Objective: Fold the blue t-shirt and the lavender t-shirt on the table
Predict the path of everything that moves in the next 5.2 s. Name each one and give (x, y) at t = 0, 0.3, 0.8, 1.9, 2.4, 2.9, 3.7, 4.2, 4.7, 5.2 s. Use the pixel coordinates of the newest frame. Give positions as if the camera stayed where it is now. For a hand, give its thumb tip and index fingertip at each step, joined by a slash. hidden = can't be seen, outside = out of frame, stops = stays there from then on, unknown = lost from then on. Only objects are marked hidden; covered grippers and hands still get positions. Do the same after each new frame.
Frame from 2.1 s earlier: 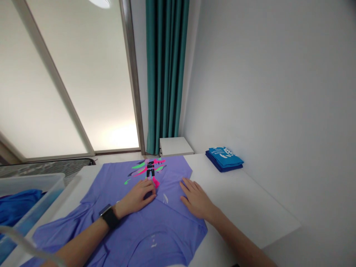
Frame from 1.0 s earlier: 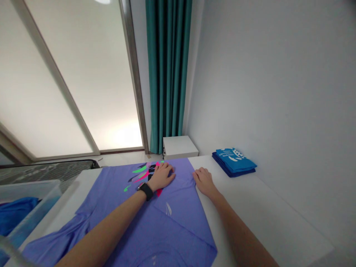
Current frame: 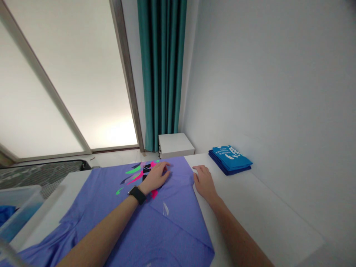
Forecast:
lavender t-shirt: (142, 215) (141, 215) (142, 216) (141, 221) (141, 221) (141, 220) (140, 223) (140, 223) (140, 213) (139, 212)
left hand: (169, 172)/(170, 167) (171, 177)/(172, 169) (168, 174)/(171, 165) (171, 200)/(175, 182) (168, 196)/(171, 181) (164, 192)/(168, 179) (165, 192)/(168, 179) (167, 192)/(170, 178) (191, 193)/(193, 178) (191, 196)/(192, 180)
right hand: (195, 174)/(191, 169) (172, 196)/(174, 179) (169, 199)/(173, 180) (191, 182)/(187, 171) (172, 199)/(174, 182) (172, 200)/(175, 181) (190, 224)/(185, 200) (198, 207)/(192, 192) (195, 171)/(193, 176) (192, 175)/(195, 179)

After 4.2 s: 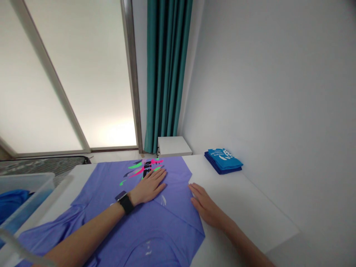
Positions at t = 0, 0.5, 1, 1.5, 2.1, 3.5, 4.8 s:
lavender t-shirt: (141, 210) (140, 203) (139, 202) (139, 201) (141, 205) (140, 206) (139, 213)
left hand: (166, 185)/(169, 173) (187, 187)/(189, 175) (187, 190)/(188, 176) (188, 192)/(191, 181) (179, 179)/(180, 169) (172, 172)/(173, 165) (158, 198)/(164, 183)
right hand: (192, 198)/(188, 186) (192, 169)/(189, 173) (189, 173)/(191, 176) (192, 171)/(193, 174) (181, 179)/(181, 168) (190, 174)/(191, 167) (169, 190)/(170, 176)

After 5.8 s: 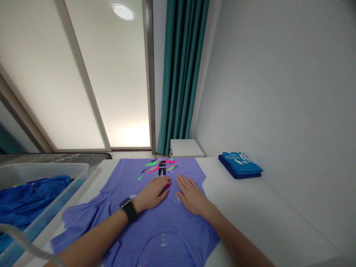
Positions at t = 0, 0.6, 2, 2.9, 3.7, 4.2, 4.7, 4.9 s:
left hand: (168, 191)/(172, 186) (168, 191)/(172, 187) (205, 261)/(206, 249) (199, 266)/outside (216, 242)/(222, 218) (214, 262)/(223, 231) (210, 266)/(223, 239) (209, 265)/(220, 235)
right hand: (177, 193)/(176, 180) (191, 203)/(188, 187) (223, 235)/(212, 226) (235, 261)/(217, 250) (236, 266)/(217, 253) outside/(218, 253) (236, 265)/(219, 254) (235, 264)/(220, 254)

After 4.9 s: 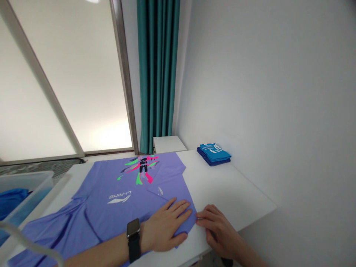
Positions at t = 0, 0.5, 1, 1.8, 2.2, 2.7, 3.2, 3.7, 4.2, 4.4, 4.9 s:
left hand: (187, 239)/(196, 213) (185, 239)/(194, 213) (177, 233)/(186, 209) (146, 221)/(155, 201) (129, 221)/(141, 203) (107, 204)/(116, 197) (108, 205)/(117, 199) (109, 205)/(117, 200) (110, 205)/(119, 199) (110, 206)/(118, 200) (114, 205)/(123, 198)
right hand: (207, 232)/(195, 228) (206, 229)/(196, 228) (205, 227)/(197, 229) (159, 206)/(157, 190) (156, 206)/(155, 190) (176, 167)/(175, 165) (180, 167)/(178, 167) (185, 167)/(181, 168) (172, 175)/(170, 169) (161, 189)/(163, 177) (161, 189)/(162, 176)

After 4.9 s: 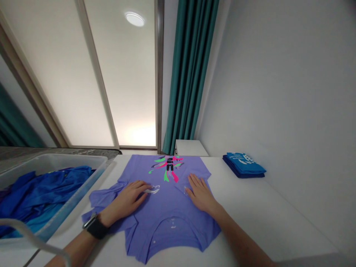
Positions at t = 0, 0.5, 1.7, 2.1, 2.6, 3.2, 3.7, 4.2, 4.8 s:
left hand: (148, 194)/(154, 189) (181, 197)/(185, 183) (180, 198)/(184, 185) (180, 198)/(184, 185) (180, 198)/(185, 186) (173, 197)/(178, 186) (118, 174)/(124, 173) (98, 169)/(106, 170) (107, 171)/(125, 174)
right hand: (186, 189)/(187, 177) (202, 201)/(199, 187) (209, 172)/(209, 175) (210, 171)/(210, 171) (190, 186)/(193, 174) (190, 181)/(189, 172) (152, 195)/(147, 189) (86, 236)/(94, 227) (138, 186)/(141, 191)

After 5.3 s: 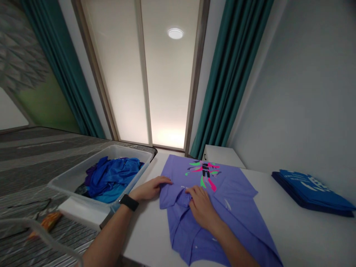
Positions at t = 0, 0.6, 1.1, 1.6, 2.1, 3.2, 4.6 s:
left hand: (160, 189)/(174, 184) (170, 176)/(172, 182) (175, 168)/(175, 171) (170, 172)/(172, 171) (171, 173)/(173, 171) (166, 169)/(168, 167) (166, 172)/(170, 171)
right hand: (193, 200)/(185, 195) (193, 188)/(193, 194) (198, 190)/(198, 195) (203, 188)/(203, 185) (201, 218)/(198, 202) (183, 170)/(181, 166) (193, 177)/(190, 170)

